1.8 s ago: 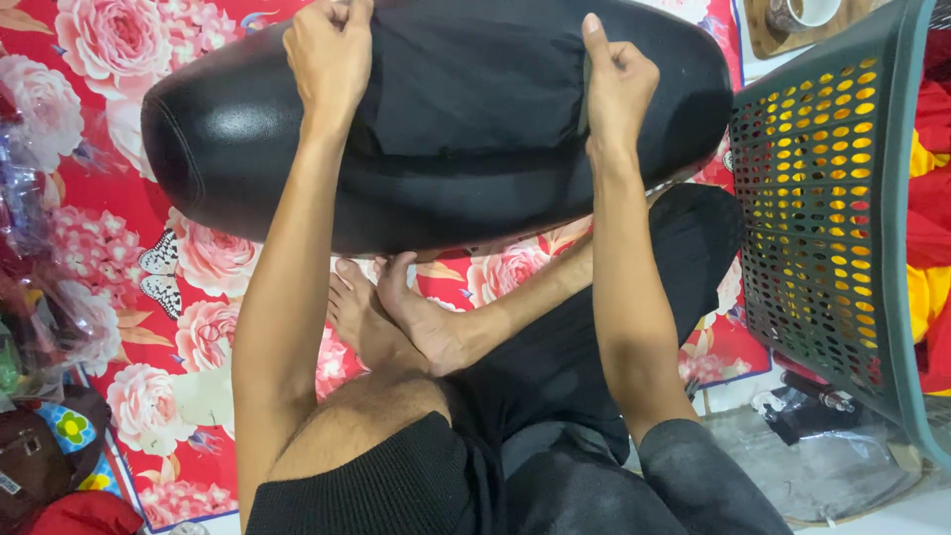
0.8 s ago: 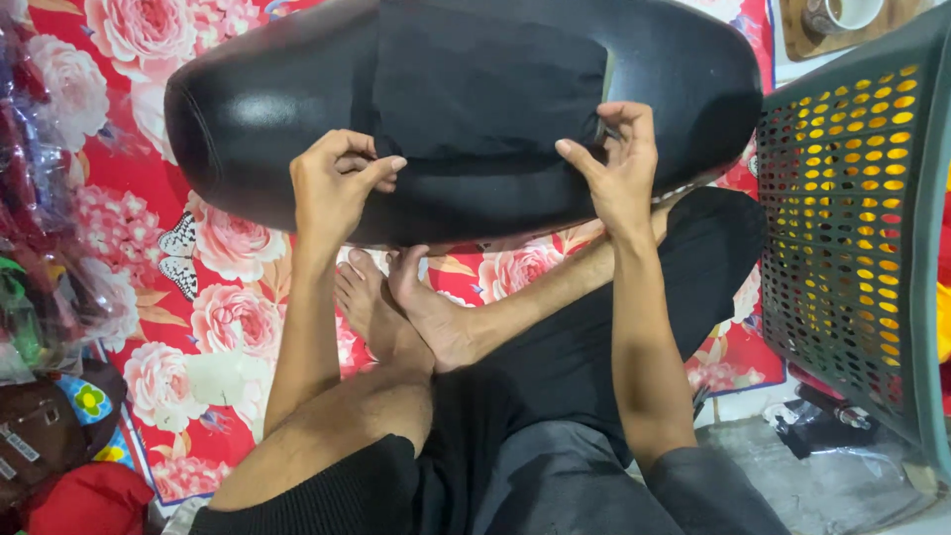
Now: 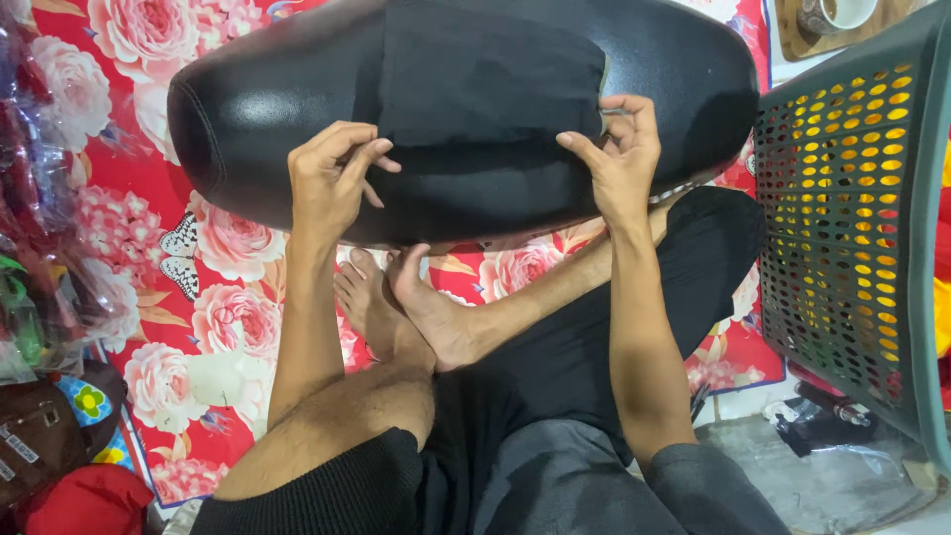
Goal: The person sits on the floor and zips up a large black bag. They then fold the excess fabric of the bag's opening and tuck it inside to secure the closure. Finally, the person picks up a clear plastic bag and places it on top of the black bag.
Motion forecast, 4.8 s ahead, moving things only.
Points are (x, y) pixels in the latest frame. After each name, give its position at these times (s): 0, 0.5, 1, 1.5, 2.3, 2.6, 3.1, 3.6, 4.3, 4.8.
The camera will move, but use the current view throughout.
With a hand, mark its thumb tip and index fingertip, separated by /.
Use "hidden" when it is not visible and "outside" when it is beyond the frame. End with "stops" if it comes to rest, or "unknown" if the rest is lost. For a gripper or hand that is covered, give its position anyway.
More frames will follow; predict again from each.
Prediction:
folded black garment: (490, 77) (495, 77) (494, 94) (497, 101) (491, 104) (489, 106) stops
left hand: (384, 140)/(386, 146) (396, 145)/(390, 149) (378, 161)/(377, 152) (436, 28)/(419, 32) (415, 35)/(392, 39) (548, 105)/(545, 24) (534, 123)/(536, 49) (525, 113)/(502, 41) (420, 102)/(389, 42) (511, 134)/(503, 64)
right hand: (560, 134)/(605, 108) (570, 132)/(609, 114) (567, 149)/(606, 114) (569, 46)/(571, 50) (539, 25)/(550, 38) (541, 29)/(547, 38) (509, 102)/(526, 37) (526, 101)/(522, 47) (525, 106)/(526, 54) (525, 108)/(525, 54)

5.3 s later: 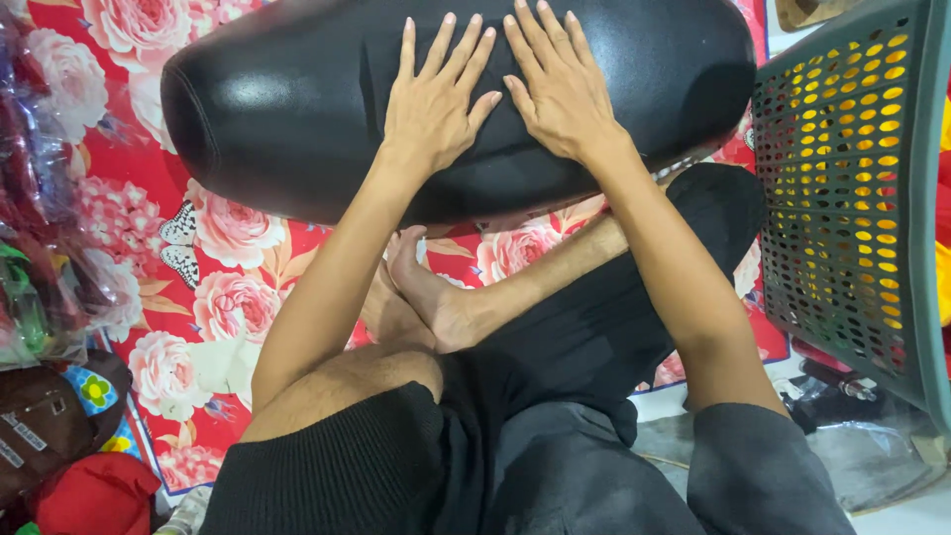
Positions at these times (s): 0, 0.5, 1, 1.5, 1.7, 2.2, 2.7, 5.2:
left hand: (500, 93)/(492, 30) (496, 90)/(478, 22) (440, 69)/(416, 8) (420, 77)/(390, 15) (394, 76)/(380, 27) (347, 100)/(350, 66) (365, 244)/(379, 264) (366, 222)/(374, 247)
right hand: (506, 78)/(505, 20) (490, 78)/(490, 17) (489, 82)/(484, 26) (495, 82)/(494, 20) (497, 78)/(500, 16) outside outside outside

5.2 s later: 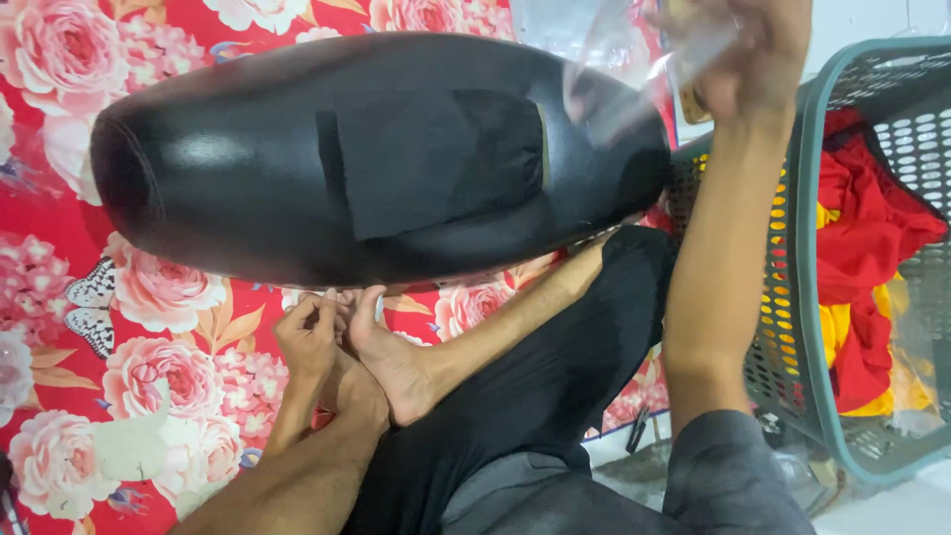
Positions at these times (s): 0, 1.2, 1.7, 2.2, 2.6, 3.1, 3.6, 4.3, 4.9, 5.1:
clear plastic bag: (642, 71) (414, 215) (276, 211) (232, 188) (240, 218) (245, 229) (280, 235) (265, 225) (265, 235) (275, 247)
left hand: (331, 290)/(339, 316) (308, 202)/(295, 174) (165, 211)/(140, 188) (324, 263)/(317, 214) (298, 276)/(253, 232) (150, 275)/(128, 272) (206, 253)/(209, 253) (47, 279)/(61, 251) (99, 290)/(119, 233) (111, 256)/(90, 235)
right hand: (750, 20)/outside (500, 237)/(496, 210) (380, 245)/(368, 225) (352, 239)/(340, 226) (353, 236)/(348, 221) (338, 238)/(330, 228) (373, 242)/(359, 234) (399, 226)/(385, 215) (401, 231)/(389, 223) (402, 235)/(388, 225)

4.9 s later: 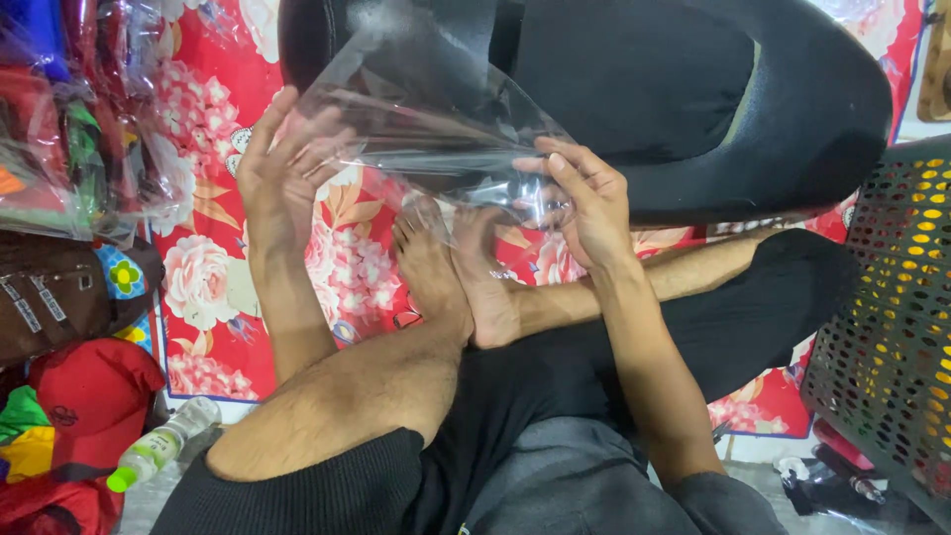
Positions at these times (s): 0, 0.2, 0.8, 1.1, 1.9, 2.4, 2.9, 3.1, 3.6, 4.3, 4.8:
clear plastic bag: (419, 131) (423, 145) (427, 145) (433, 143) (442, 127) (469, 126) (436, 126) (417, 128) (327, 176) (310, 237) (302, 270)
left hand: (275, 143)/(294, 96) (287, 115)/(273, 91) (293, 143)/(293, 137) (314, 142)/(313, 133) (324, 108)/(321, 96) (363, 69)/(358, 58) (335, 57)/(334, 50) (307, 66)/(302, 56) (217, 112)/(210, 104) (257, 186)/(253, 170) (213, 198)/(200, 181)
right hand: (550, 161)/(536, 150) (548, 166)/(534, 153) (551, 167)/(539, 152) (550, 167)/(537, 151) (554, 189)/(548, 168) (562, 171)/(578, 170) (470, 46)/(492, 31) (461, 47)/(468, 41) (427, 125)/(409, 136) (347, 223)/(346, 172) (414, 273)/(401, 248)

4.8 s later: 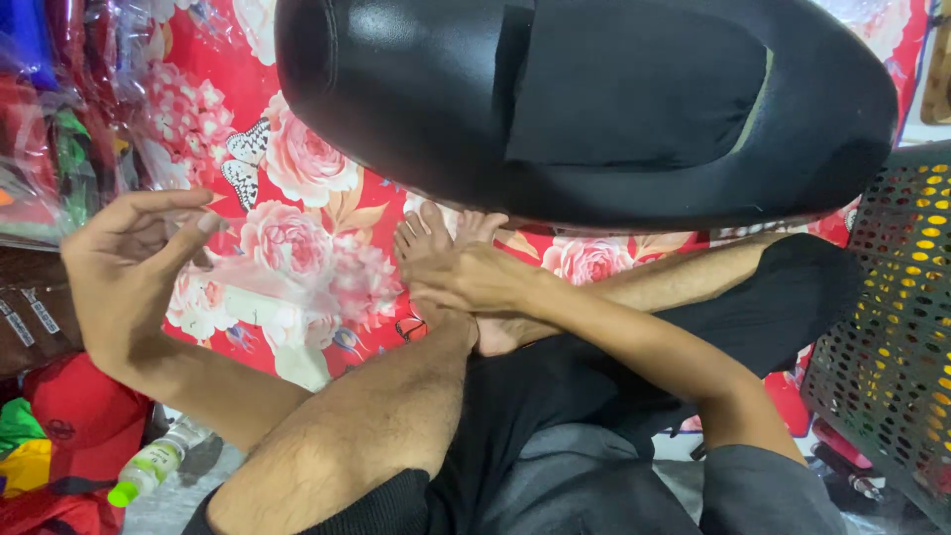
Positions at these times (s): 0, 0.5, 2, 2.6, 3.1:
folded black garment: (639, 86) (639, 86) (639, 86) (610, 98) (624, 98)
clear plastic bag: (305, 282) (325, 246) (428, 75) (427, 55) (448, 54)
left hand: (213, 214)/(198, 197) (258, 200)/(236, 168) outside (452, 15)/outside (575, 63)/(569, 1)
right hand: (419, 284)/(405, 259) (443, 208)/(424, 182) outside (727, 88)/(772, 58) (733, 96)/(771, 57)

